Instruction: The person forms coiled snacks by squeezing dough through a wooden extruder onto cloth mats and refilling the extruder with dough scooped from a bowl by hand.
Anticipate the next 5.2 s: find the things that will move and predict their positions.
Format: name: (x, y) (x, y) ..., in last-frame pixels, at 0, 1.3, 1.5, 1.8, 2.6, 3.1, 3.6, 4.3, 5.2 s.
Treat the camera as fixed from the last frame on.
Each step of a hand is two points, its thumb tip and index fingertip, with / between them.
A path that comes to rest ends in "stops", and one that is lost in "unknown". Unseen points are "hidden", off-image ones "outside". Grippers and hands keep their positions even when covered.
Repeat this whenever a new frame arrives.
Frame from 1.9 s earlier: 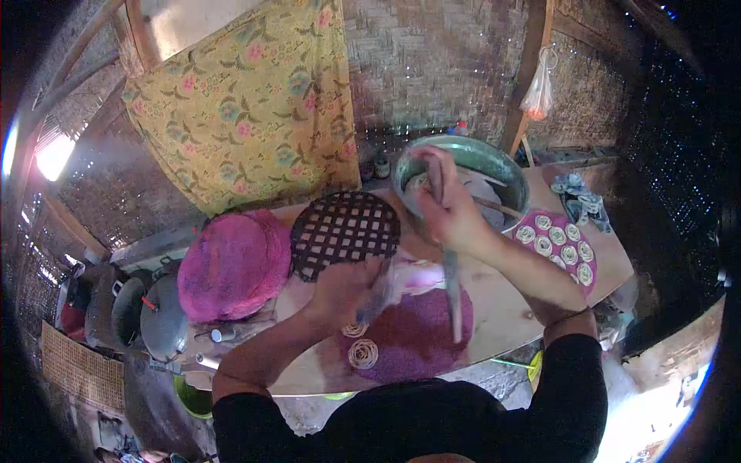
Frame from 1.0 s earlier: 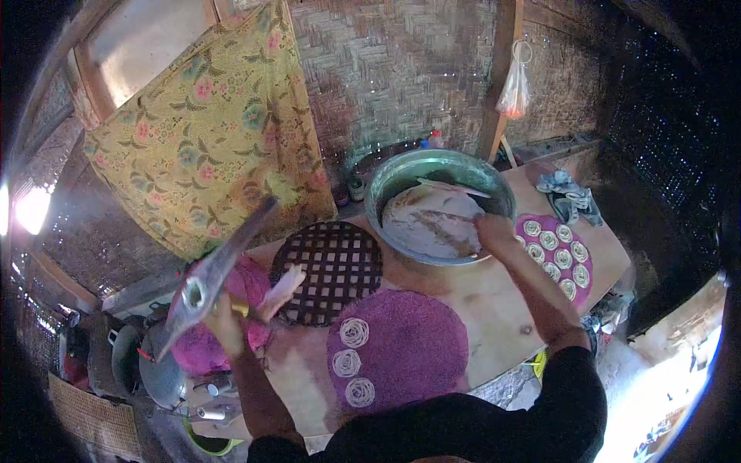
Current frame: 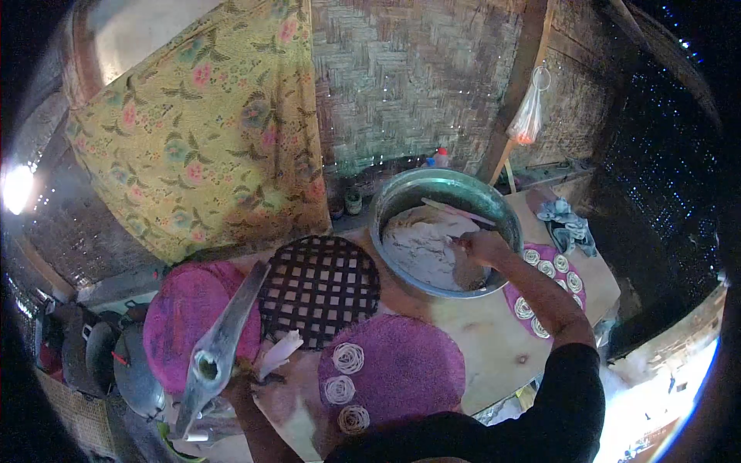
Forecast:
wooden extruder half with brass barrel: (211, 362) (269, 380) (287, 364) (296, 357) (242, 368) (332, 386) outside (384, 434) (383, 431)
wooden extruder plunger: (265, 368) (305, 441) (319, 438) (335, 433) (379, 417) (448, 416) (390, 450) (418, 414) (399, 420)
long wooden spatula: (460, 243) (330, 311) (337, 334) (350, 315) (479, 262) stops
left hand: (240, 365)/(227, 361) (310, 384)/(291, 369) (305, 366)/(297, 347) (304, 361)/(284, 342) (241, 375)/(260, 372) (335, 377)/(337, 363) outside/(414, 454) (300, 340)/(347, 343) (302, 359)/(329, 364)
right hand: (468, 246)/(465, 243) (420, 414)/(402, 392) (391, 420)/(374, 396) (418, 396)/(398, 373) (393, 378)/(350, 398) (424, 442)/(447, 377) outside/(382, 427) (470, 419)/(428, 441) (437, 434)/(443, 451)

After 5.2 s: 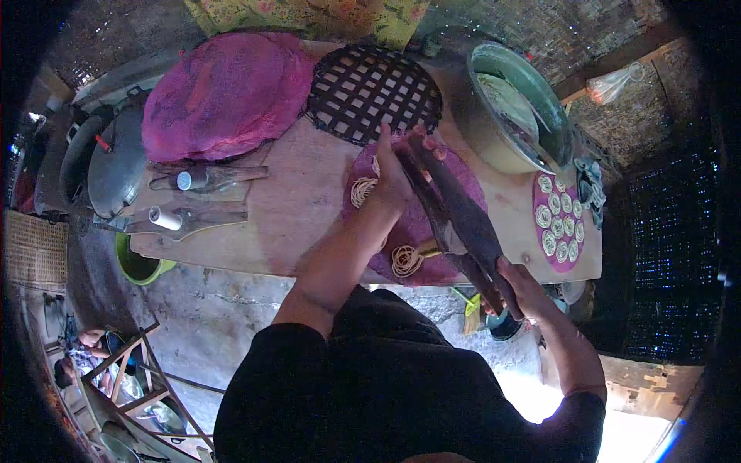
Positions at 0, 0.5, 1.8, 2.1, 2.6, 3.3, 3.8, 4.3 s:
wooden extruder half with brass barrel: (443, 237) (446, 250) (428, 204) (420, 195) (421, 196) (448, 200) (427, 171) hidden
wooden extruder plunger: (469, 226) (470, 237) (450, 186) (438, 180) (441, 175) (467, 182) (437, 152) (433, 161)
left hand: (378, 122)/(415, 134) (394, 142)/(422, 154) (363, 93)/(396, 104) (354, 101)/(385, 111) (352, 89)/(382, 101) (375, 96)/(395, 109) (329, 94)/(350, 104) (306, 50)/(340, 69)
right hand: (502, 259)/(485, 291) (504, 270)/(484, 295) (485, 204)/(460, 230) (469, 196)/(459, 228) (479, 192)/(472, 231) (505, 188)/(465, 204) (440, 192)/(421, 196) (462, 190)/(440, 194)

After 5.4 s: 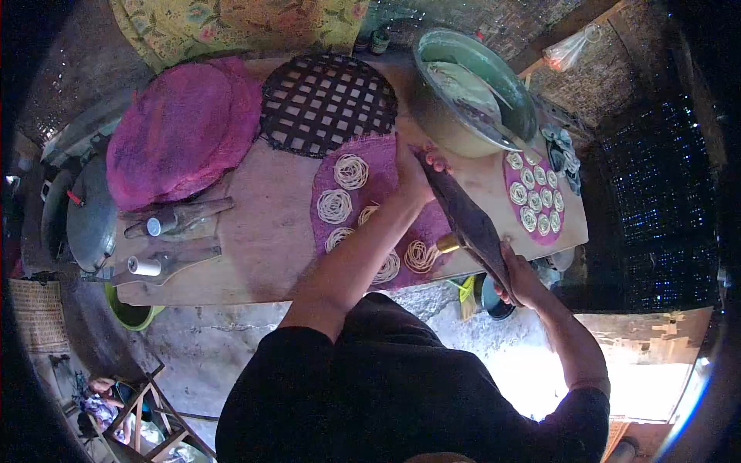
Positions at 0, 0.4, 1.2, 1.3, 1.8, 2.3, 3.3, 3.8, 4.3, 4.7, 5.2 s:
wooden extruder half with brass barrel: (452, 241) (450, 255) (430, 212) hidden hidden hidden hidden hidden hidden (335, 245) (409, 251)
wooden extruder plunger: (472, 227) (467, 239) (439, 198) (416, 189) (252, 257) (238, 276) (222, 290) (219, 299) (217, 308) (345, 220) (428, 230)
left hand: (393, 133)/(421, 150) (400, 149)/(422, 166) (343, 121)/(364, 142) (302, 107)/(327, 130) (77, 261)/(147, 275) (102, 255)/(167, 273) (97, 287)/(160, 297) (98, 294)/(163, 306) (83, 308)/(151, 314) (309, 238)/(292, 213) (423, 301)/(423, 281)
right hand: (506, 244)/(499, 284) (502, 259)/(491, 295) (454, 254)/(437, 253) (437, 255)/(429, 242) (431, 238)/(428, 233) (387, 202)/(382, 197) (378, 204)/(373, 200) (380, 209)/(375, 202) (374, 209)/(366, 197) (389, 247)/(383, 243) (434, 189)/(405, 194)

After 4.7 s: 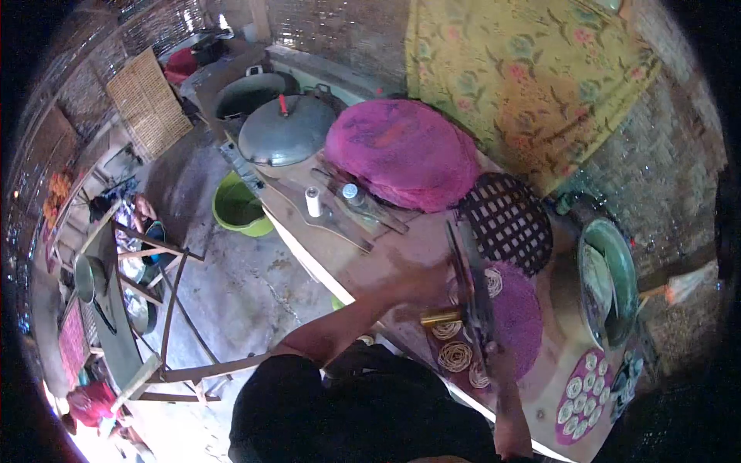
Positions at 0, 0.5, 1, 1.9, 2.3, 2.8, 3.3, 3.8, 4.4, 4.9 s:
wooden extruder half with brass barrel: (463, 310) (497, 350) (521, 324) (456, 268) (484, 259) (467, 247) (468, 270) (445, 201) (432, 176) (434, 167)
wooden extruder plunger: (482, 301) (521, 344) (563, 353) (576, 340) (580, 339) (540, 285) (509, 291) (606, 301) (444, 217) (449, 220)
long wooden spatula: (600, 324) (600, 324) (600, 324) (600, 324) (600, 324) (600, 324) (600, 324) (601, 313) (603, 298) (614, 301)
left hand: (472, 288)/(466, 269) (478, 388)/(486, 378) (480, 363)/(485, 354) (457, 283)/(468, 267) (475, 290)/(489, 265) (473, 268)/(484, 242) (456, 278)/(476, 262) (467, 212)/(478, 201) (443, 190)/(437, 168) (453, 190)/(448, 167)
right hand: (484, 341)/(479, 339) (545, 318)/(523, 314) (527, 338)/(535, 319) (637, 304)/(646, 296) (621, 268)/(641, 248) (527, 299)/(532, 267) (498, 302)/(480, 266) (679, 309)/(681, 310) (605, 295)/(606, 299) (619, 326)/(620, 317)

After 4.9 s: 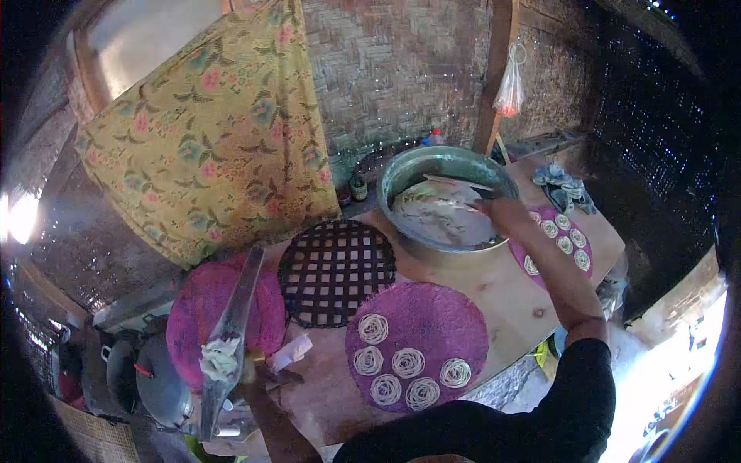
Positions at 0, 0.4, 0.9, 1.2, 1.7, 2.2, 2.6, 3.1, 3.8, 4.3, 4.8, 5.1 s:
wooden extruder half with brass barrel: (226, 353) (221, 349) (248, 325) (313, 335) (301, 337) (332, 341) (261, 322) (256, 330) (246, 345) (250, 343) (160, 357) (210, 339)
wooden extruder plunger: (278, 366) (274, 362) (293, 364) (293, 375) (292, 395) (291, 388) (290, 382) (280, 391) hidden hidden (291, 411) (350, 376)
long wooden spatula: (469, 206) (452, 214) (453, 220) (405, 316) (350, 401) (364, 409) (315, 413) (316, 448) (288, 367) (321, 273) (434, 324) (434, 324)
left hand: (253, 348)/(233, 338) (252, 350)/(233, 341) (265, 311)/(246, 294) (317, 314)/(301, 286) (322, 344)/(312, 321) (336, 340)/(321, 314) (292, 327)/(273, 304) (278, 335)/(268, 315) (273, 355)/(249, 332) (268, 352)/(247, 329) (170, 366)/(179, 365) (224, 352)/(227, 338)
right hand: (496, 217)/(489, 209) (466, 226)/(451, 214) (486, 227)/(475, 217) (467, 301)/(451, 288) (437, 375)/(404, 358) (409, 380)/(390, 365) (424, 367)/(407, 347) (422, 392)/(391, 370) (381, 364)/(344, 347) (394, 302)/(380, 279) (344, 332)/(327, 338) (356, 355)/(335, 362)

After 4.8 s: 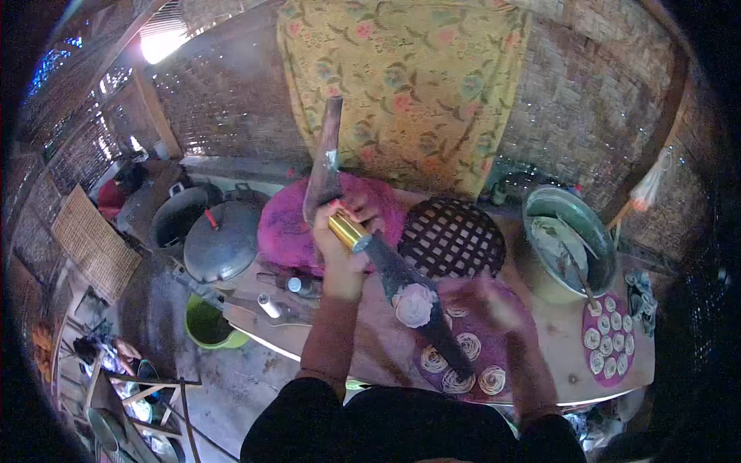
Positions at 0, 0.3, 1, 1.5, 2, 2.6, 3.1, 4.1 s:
wooden extruder half with brass barrel: (325, 191) (370, 211) (436, 343) (505, 311) (507, 301) (506, 293) (505, 299) (522, 299)
wooden extruder plunger: (413, 303) (458, 310) (486, 337) (562, 301) (524, 289) (524, 282) (521, 287) (540, 295)
left hand: (329, 203)/(339, 208) (377, 228)/(384, 220) (458, 372)/(471, 342) (503, 263)/(531, 205) (481, 224)/(502, 231) (467, 218)/(489, 224) (472, 218)/(493, 228) (512, 294)/(505, 317)
right hand: (490, 266)/(462, 269) (478, 294)/(454, 292) (476, 370)/(494, 306) (580, 335)/(515, 347) (548, 306)/(524, 329) (547, 292)/(533, 324) (543, 302)/(531, 332) (546, 330)/(542, 336)

